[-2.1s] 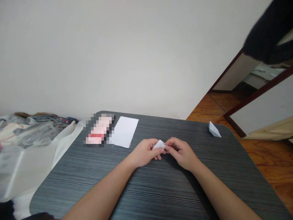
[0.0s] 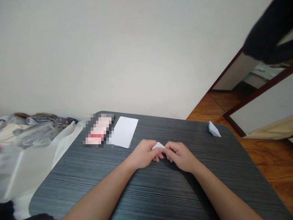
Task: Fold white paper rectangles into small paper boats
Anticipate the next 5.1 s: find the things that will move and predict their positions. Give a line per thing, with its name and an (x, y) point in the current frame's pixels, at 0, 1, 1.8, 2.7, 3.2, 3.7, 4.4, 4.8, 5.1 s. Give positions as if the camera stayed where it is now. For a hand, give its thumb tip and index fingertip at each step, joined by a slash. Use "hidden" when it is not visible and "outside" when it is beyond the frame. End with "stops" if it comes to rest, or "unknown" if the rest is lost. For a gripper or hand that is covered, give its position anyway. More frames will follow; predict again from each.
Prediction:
folded white paper boat: (159, 146) (163, 142) (164, 143) (160, 150) (161, 149) (162, 152) stops
left hand: (163, 149)/(164, 155) (159, 140)/(160, 147) (161, 144)/(161, 152) (162, 145)/(162, 153) (162, 144)/(161, 152) (162, 146)/(162, 155) (163, 147)/(162, 155) (163, 147)/(164, 150) (165, 150)/(167, 153)
right hand: (165, 149)/(167, 157) (168, 144)/(170, 151) (168, 145)/(170, 152) (165, 149)/(167, 157) (166, 148)/(168, 156) (168, 147)/(170, 153) (167, 147)/(168, 151) (165, 152)/(165, 150) (164, 152)/(167, 152)

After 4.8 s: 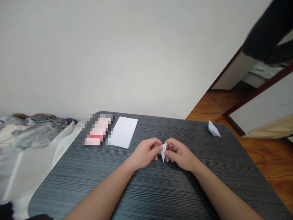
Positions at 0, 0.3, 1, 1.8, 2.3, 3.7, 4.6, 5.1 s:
folded white paper boat: (163, 152) (164, 151) (164, 151) (163, 147) (163, 145) (160, 146) stops
left hand: (163, 147)/(164, 150) (165, 150)/(167, 153) (165, 153)/(167, 153) (162, 147)/(164, 142) (161, 145)/(164, 139) (161, 148)/(162, 149) (163, 151)/(163, 152) (163, 152)/(163, 154)
right hand: (165, 152)/(165, 150) (164, 152)/(167, 152) (165, 150)/(165, 152) (167, 147)/(163, 141) (170, 145)/(162, 141) (166, 147)/(164, 147) (166, 147)/(167, 153) (165, 148)/(168, 157)

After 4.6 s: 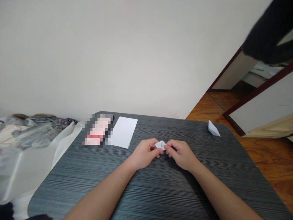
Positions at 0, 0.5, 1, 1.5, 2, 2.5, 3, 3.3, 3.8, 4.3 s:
folded white paper boat: (161, 145) (161, 147) (161, 147) (161, 150) (162, 149) (163, 148) (162, 147) (161, 150) (162, 155) (161, 144)
left hand: (163, 151)/(163, 151) (163, 152)/(163, 154) (164, 151)/(163, 156) (164, 152)/(164, 159) (164, 153)/(164, 158) (163, 147)/(164, 152) (162, 145)/(161, 152) (162, 145)/(161, 151) (162, 147)/(162, 156) (156, 138)/(158, 141)
right hand: (166, 147)/(167, 153) (165, 148)/(168, 157) (165, 150)/(163, 152) (165, 150)/(163, 154) (166, 149)/(163, 151) (166, 146)/(169, 153) (166, 147)/(170, 154) (165, 149)/(169, 156) (164, 149)/(165, 154) (169, 143)/(168, 145)

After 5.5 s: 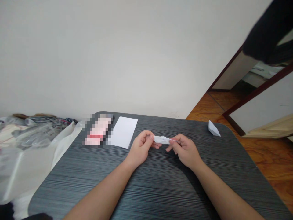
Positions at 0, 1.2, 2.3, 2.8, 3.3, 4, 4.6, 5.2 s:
folded white paper boat: (162, 141) (162, 143) (161, 148) (162, 147) (163, 146) (163, 145) (164, 146) (165, 142)
left hand: (155, 137)/(155, 138) (160, 142)/(158, 143) (161, 152)/(161, 157) (161, 151)/(162, 157) (162, 151)/(162, 156) (161, 149)/(162, 155) (160, 146)/(162, 154) (159, 142)/(162, 149)
right hand: (171, 141)/(170, 143) (166, 145)/(165, 153) (164, 151)/(163, 157) (166, 149)/(165, 156) (166, 149)/(165, 155) (167, 147)/(167, 154) (170, 142)/(169, 150) (170, 142)/(169, 149)

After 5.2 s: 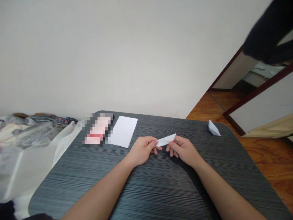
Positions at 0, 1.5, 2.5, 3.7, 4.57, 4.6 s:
folded white paper boat: (165, 141) (162, 147) (161, 144) (160, 142) (160, 145) (160, 145)
right hand: (169, 142)/(169, 148) (166, 147)/(165, 151) stops

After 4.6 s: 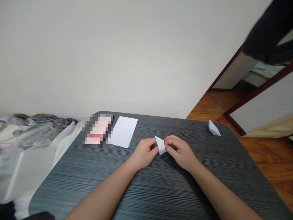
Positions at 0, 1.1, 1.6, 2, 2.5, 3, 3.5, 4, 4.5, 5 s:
right hand: (167, 146)/(164, 148) (167, 147)/(164, 150) (167, 146)/(164, 146) (167, 147)/(164, 148) (168, 146)/(164, 148) (168, 146)/(164, 148) (168, 146)/(164, 147) (167, 145)/(163, 147) (167, 146)/(164, 146) (170, 147)/(163, 137)

